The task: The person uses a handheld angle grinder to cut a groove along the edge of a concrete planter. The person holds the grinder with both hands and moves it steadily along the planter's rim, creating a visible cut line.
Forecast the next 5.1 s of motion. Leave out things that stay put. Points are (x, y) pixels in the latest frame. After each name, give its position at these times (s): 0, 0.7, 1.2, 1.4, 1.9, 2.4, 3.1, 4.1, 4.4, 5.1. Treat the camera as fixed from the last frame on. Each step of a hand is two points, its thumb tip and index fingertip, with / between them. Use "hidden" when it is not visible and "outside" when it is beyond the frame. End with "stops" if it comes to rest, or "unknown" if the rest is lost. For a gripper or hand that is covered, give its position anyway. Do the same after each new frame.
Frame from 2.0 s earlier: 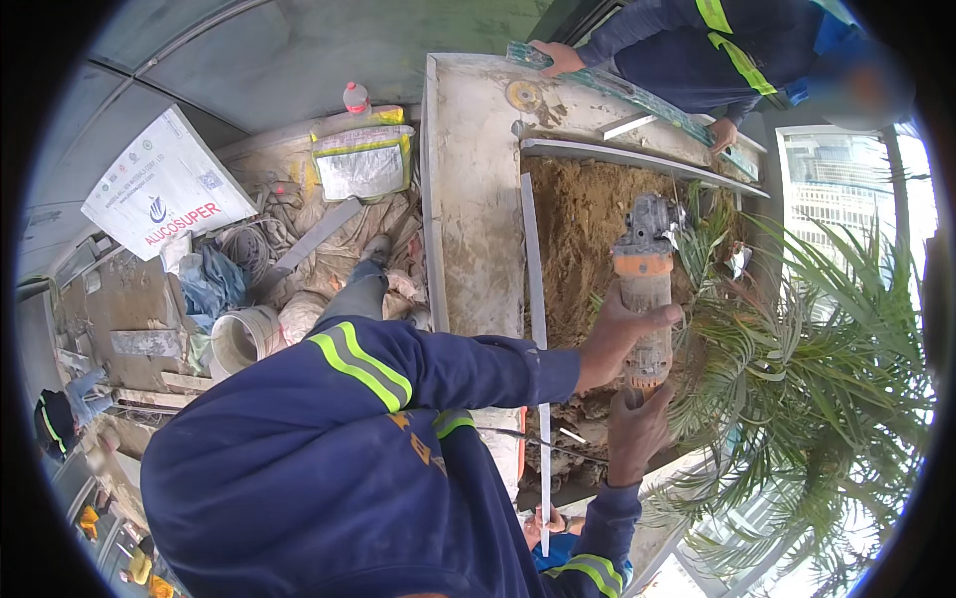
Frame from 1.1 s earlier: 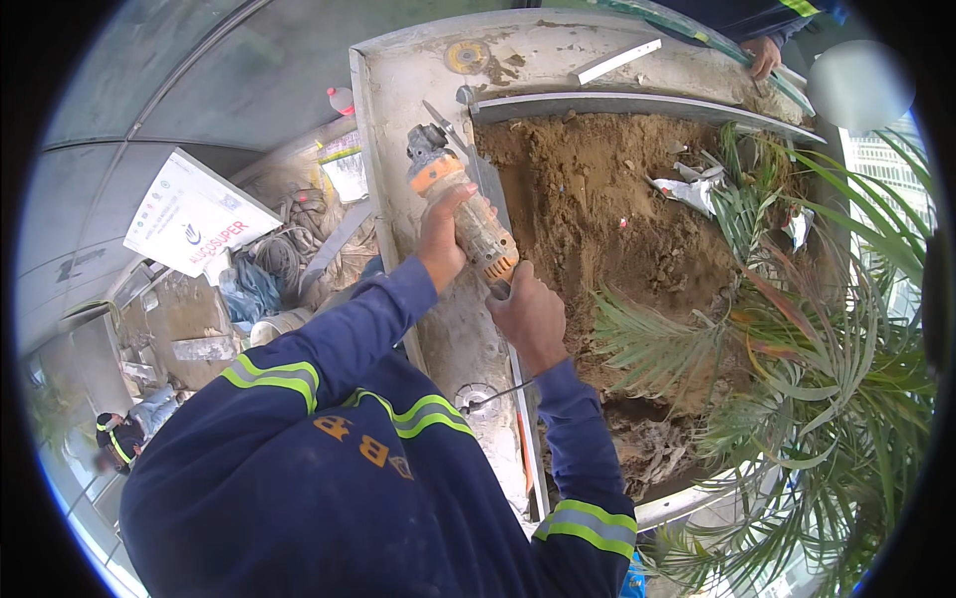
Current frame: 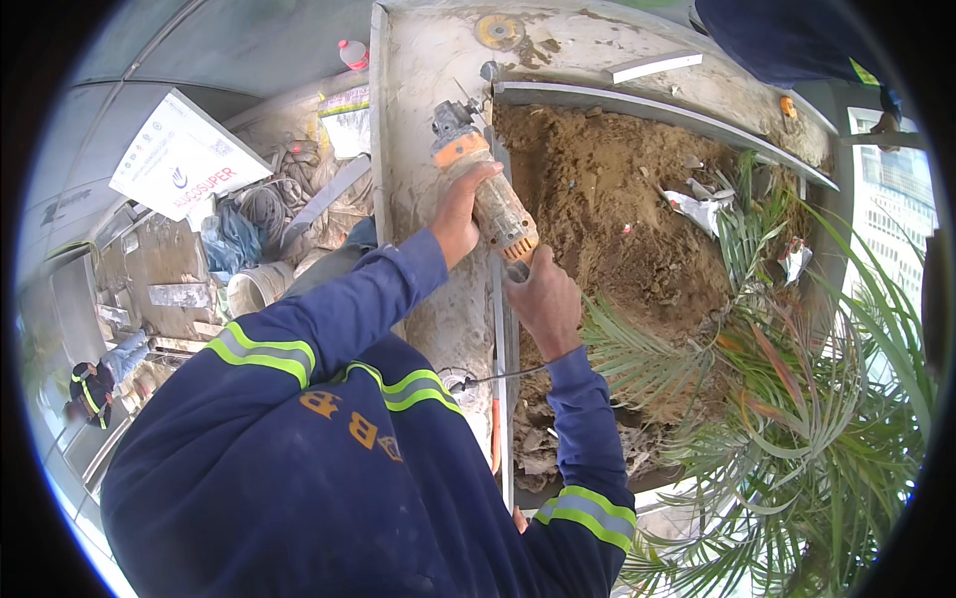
orange and grey angle grinder: (487, 190) (487, 188) (487, 188) (487, 189) (488, 189) (488, 188) (489, 189) (474, 159) (495, 185) (493, 189)
left hand: (496, 166)/(492, 166) (501, 178)/(497, 163) (497, 163)/(495, 161) (496, 164)/(495, 163) (498, 162)/(494, 162) (499, 165)/(498, 165) (502, 187)/(490, 155) (485, 193)/(493, 136) (514, 182)/(504, 162) (510, 171)/(501, 165)
right hand: (513, 273)/(537, 265) (515, 271)/(538, 265) (513, 275)/(538, 265) (514, 274)/(538, 265) (515, 274)/(538, 265) (508, 273)/(538, 266) (507, 268)/(537, 264) (528, 252)/(551, 236) (532, 272)/(555, 259) (528, 273)/(548, 262)

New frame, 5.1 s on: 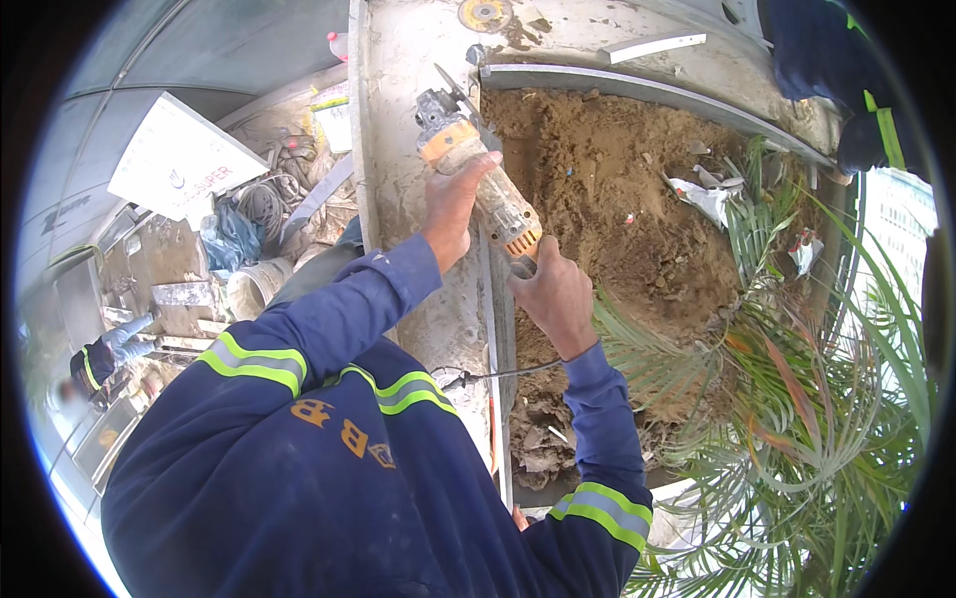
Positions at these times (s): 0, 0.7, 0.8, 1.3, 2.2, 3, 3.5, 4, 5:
left hand: (496, 159)/(488, 154) (492, 160)/(487, 158) (495, 157)/(489, 156) (497, 159)/(489, 158) (492, 152)/(488, 153) (489, 173)/(485, 145) (476, 204)/(491, 151) (480, 193)/(488, 149) (469, 206)/(488, 145)

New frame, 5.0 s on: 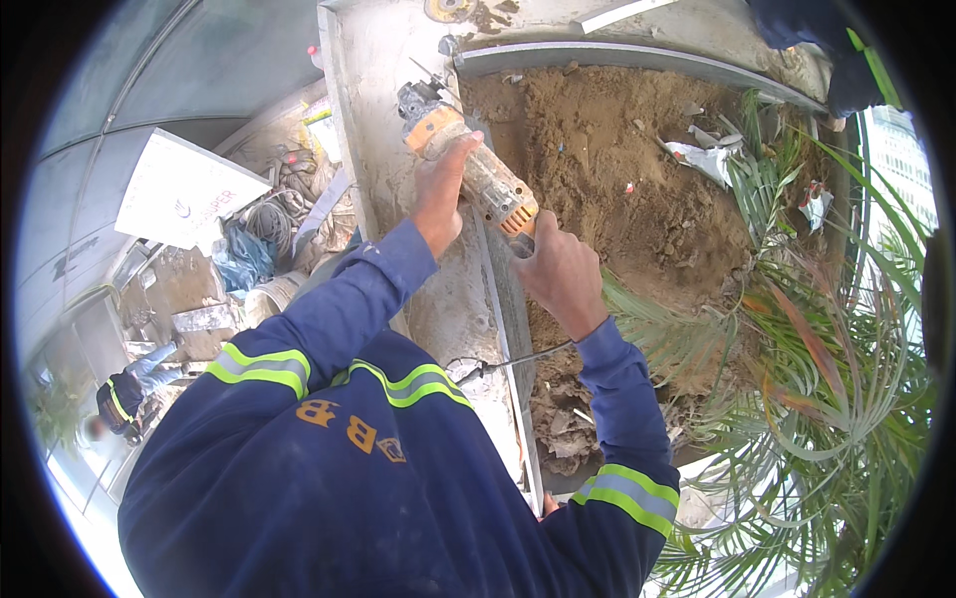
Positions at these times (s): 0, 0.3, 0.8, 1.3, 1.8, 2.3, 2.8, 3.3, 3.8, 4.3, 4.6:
left hand: (461, 194)/(471, 132) (478, 159)/(475, 140) (476, 145)/(471, 142) (476, 144)/(472, 139) (479, 157)/(474, 139) (480, 162)/(477, 145) (480, 147)/(481, 150) stops

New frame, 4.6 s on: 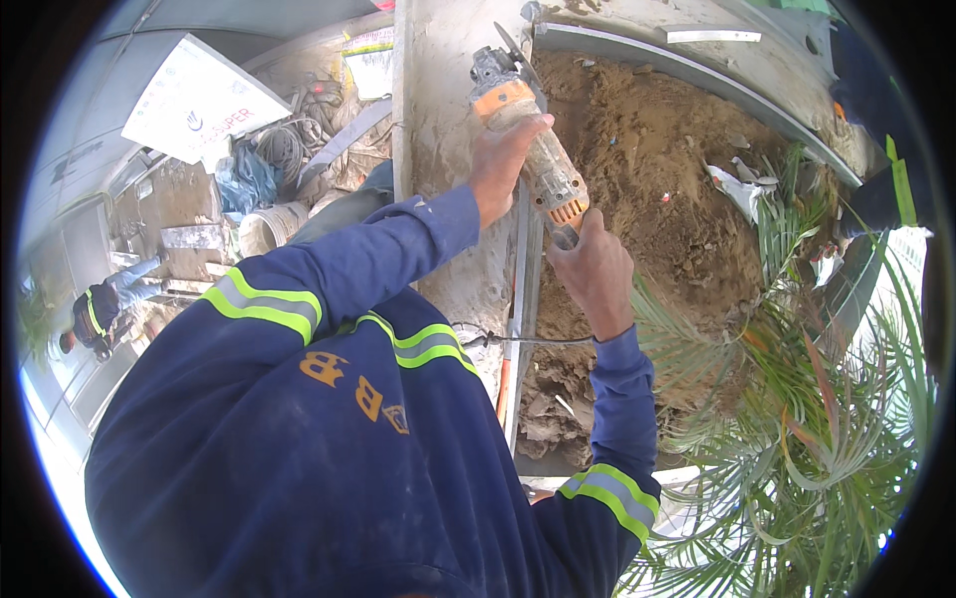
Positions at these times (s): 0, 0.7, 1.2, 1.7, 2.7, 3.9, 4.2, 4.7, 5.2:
orange and grey angle grinder: (529, 144) (530, 140) (529, 144) (505, 167) (380, 385) (472, 418) (470, 422) (466, 417) (459, 426)
left hand: (549, 125)/(544, 124) (535, 114)/(531, 104) (537, 120)/(529, 112) (516, 125)/(526, 87) (409, 381)/(422, 376) (384, 97)/(399, 128) (390, 94)/(409, 126) (434, 117)/(447, 151) (452, 124)/(464, 157)
right hand: (560, 240)/(585, 234) (552, 248)/(571, 236) (554, 246)/(575, 235) (477, 277)/(510, 258) (309, 334)/(300, 339) (488, 382)/(488, 378) (491, 376)/(488, 370) (480, 371)/(476, 364) (477, 373)/(471, 369)

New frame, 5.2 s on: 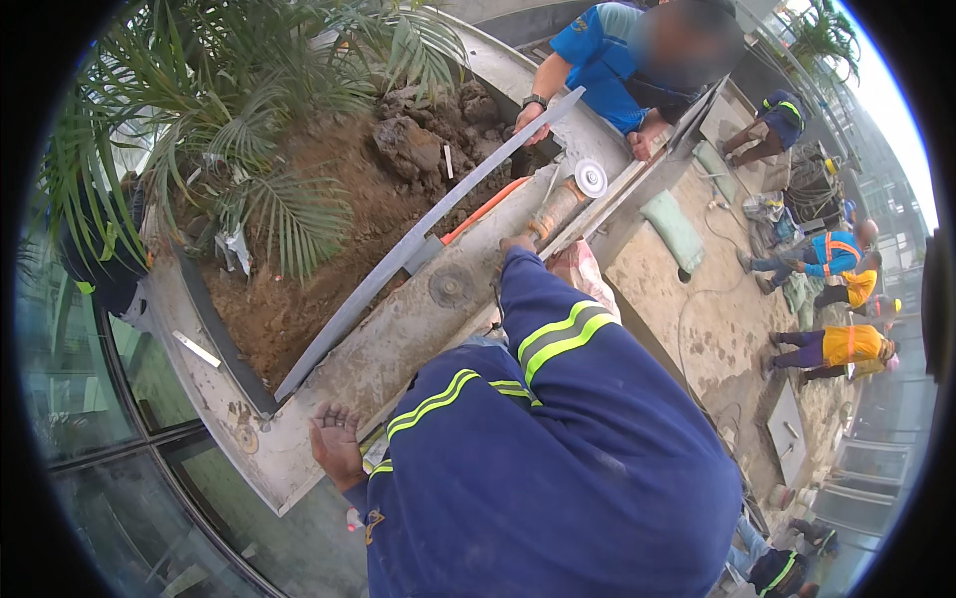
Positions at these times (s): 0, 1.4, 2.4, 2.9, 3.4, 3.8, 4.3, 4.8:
orange and grey angle grinder: (556, 209) (526, 234) stops
long grey tile strip: (423, 229) (384, 268) (379, 290) (380, 302) (381, 323) (394, 309) (418, 288) (386, 297)
left hand: (308, 423)/(323, 404) (332, 339)/(326, 328) (313, 360)/(311, 355) (319, 366)/(315, 361) (319, 381)/(315, 376) (317, 389)/(309, 376) (318, 397)/(317, 377) (320, 362)/(315, 352)
right hand: (504, 241)/(513, 245) (441, 209)/(434, 199) (436, 241)/(430, 229) (437, 248)/(427, 239) (445, 257)/(435, 251) (445, 262)/(432, 257) (440, 265)/(430, 264) (446, 237)/(434, 229)

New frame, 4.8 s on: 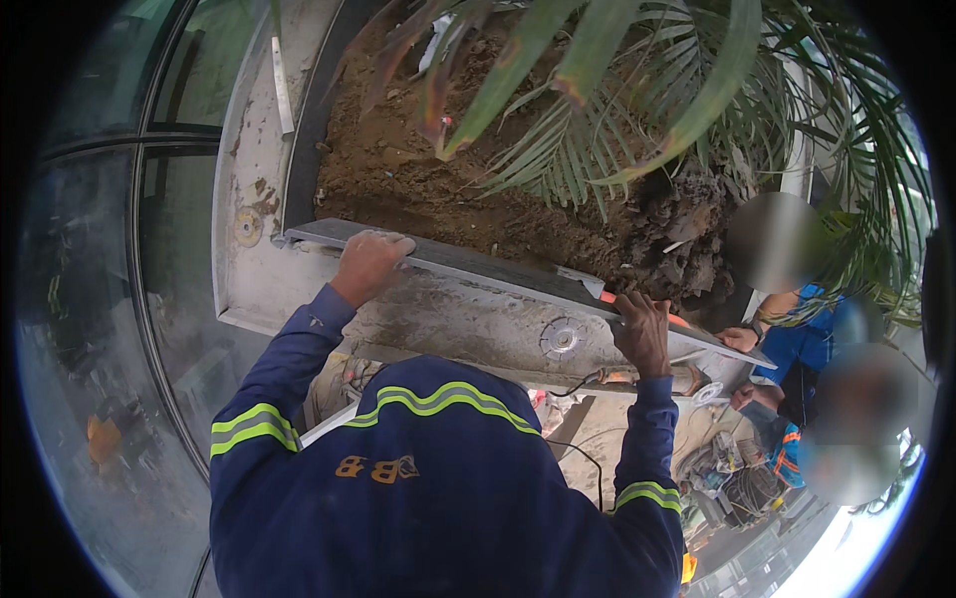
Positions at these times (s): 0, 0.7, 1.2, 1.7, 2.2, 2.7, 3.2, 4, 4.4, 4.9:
long grey tile strip: (515, 274) (581, 177) (568, 165) (569, 172) (570, 174) (580, 178) (578, 177) (586, 188) (589, 186) (570, 171)
left hand: (400, 262)/(406, 248) (482, 126)/(486, 122) (376, 223)/(356, 220) (464, 226)/(426, 219) (368, 233)/(348, 228) (456, 250)/(424, 231) (441, 253)/(425, 246) (541, 257)/(544, 257) (520, 246)/(526, 236) (509, 206)/(496, 193)
right hand: (614, 318)/(617, 304) (666, 233)/(671, 209) (666, 233)/(671, 208) (664, 234)/(669, 215) (661, 231)/(668, 211) (661, 233)/(669, 214) (659, 234)/(666, 216) (662, 236)/(666, 219) (662, 232)/(665, 213) (658, 230)/(663, 210)

